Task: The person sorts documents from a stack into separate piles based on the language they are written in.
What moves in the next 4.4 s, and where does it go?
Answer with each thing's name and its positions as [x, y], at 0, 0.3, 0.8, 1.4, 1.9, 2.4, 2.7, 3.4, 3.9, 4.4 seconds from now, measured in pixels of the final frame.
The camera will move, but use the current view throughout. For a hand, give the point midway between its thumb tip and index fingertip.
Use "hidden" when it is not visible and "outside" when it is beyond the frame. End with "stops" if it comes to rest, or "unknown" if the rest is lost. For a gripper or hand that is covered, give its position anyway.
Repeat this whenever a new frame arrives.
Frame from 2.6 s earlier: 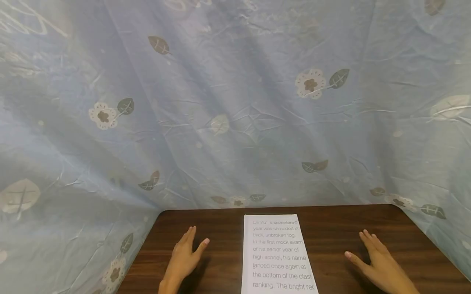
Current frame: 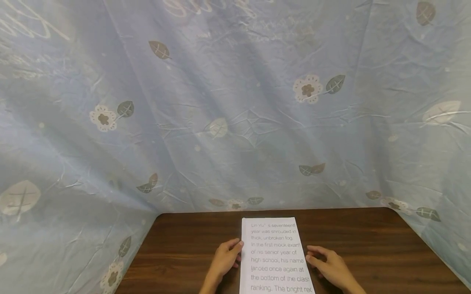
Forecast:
white printed sheet with English text: [275, 259] [275, 259] [275, 259] [276, 259] [276, 258] [278, 254] [281, 251] [295, 250] [308, 252] [318, 253]
left hand: [241, 240] [241, 239] [241, 240] [243, 238] [244, 246] [244, 242] [246, 241] [259, 238] [270, 240] [280, 241]
right hand: [305, 251] [304, 252] [302, 254] [300, 251] [302, 252] [305, 251] [309, 251] [324, 252] [337, 252] [347, 254]

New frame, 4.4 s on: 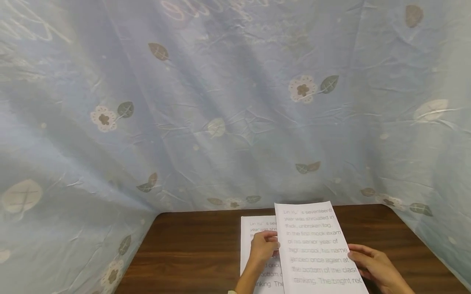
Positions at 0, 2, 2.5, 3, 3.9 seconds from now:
white printed sheet with English text: [315, 249] [353, 256] stops
left hand: [278, 237] [315, 248] [315, 249] [315, 248] [298, 244]

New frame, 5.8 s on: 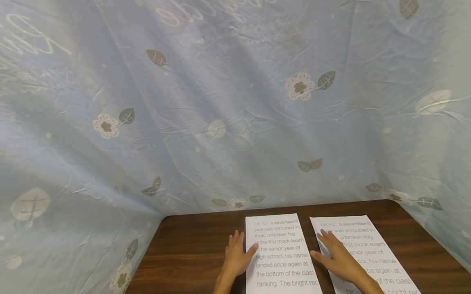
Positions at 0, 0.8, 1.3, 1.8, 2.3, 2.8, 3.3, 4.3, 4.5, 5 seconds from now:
white printed sheet with English text: [280, 255] [280, 255] [280, 255] [280, 255] [280, 256] [280, 255] [280, 250] [280, 244] [280, 242] [284, 242]
right hand: [312, 242] [304, 249] [303, 252] [302, 253] [302, 250] [303, 249] [304, 247] [307, 243] [308, 241] [312, 239]

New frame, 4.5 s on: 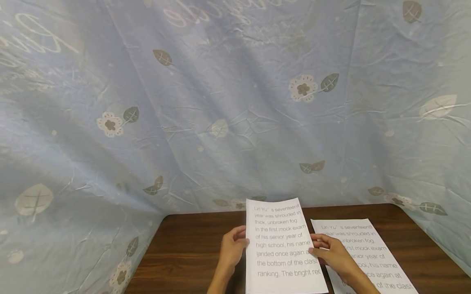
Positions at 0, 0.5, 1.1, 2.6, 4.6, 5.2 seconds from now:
white printed sheet with English text: [280, 243] [284, 243] [299, 245] [331, 251] [361, 256] [362, 256]
left hand: [247, 233] [250, 232] [264, 234] [294, 240] [325, 249] [325, 248]
right hand: [308, 243] [313, 242] [327, 244] [361, 249] unknown

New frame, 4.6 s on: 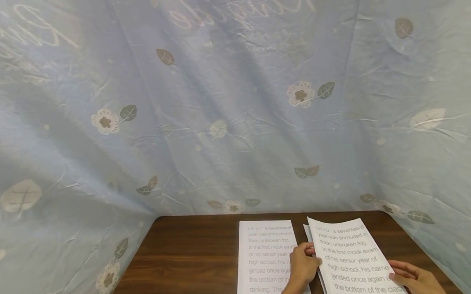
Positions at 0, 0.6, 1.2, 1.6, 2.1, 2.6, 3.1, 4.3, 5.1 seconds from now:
left hand: [318, 253] [317, 252] [313, 247] [305, 245] [284, 242] [267, 239] [254, 238] [243, 242] [244, 244]

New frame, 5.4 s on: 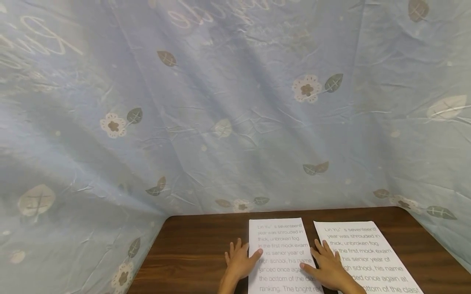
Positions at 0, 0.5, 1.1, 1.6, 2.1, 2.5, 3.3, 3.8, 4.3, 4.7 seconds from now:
white printed sheet with English text: [283, 260] [283, 260] [283, 258] [283, 257] [284, 255] [290, 250] [305, 248] [318, 248] [327, 250] [339, 253]
left hand: [255, 244] [255, 244] [256, 244] [257, 243] [253, 240] [256, 235] [271, 233] [281, 233] [290, 234] [301, 237]
right hand: [304, 256] [304, 256] [303, 254] [304, 250] [309, 246] [315, 243] [333, 241] [345, 243] [354, 245] [367, 248]

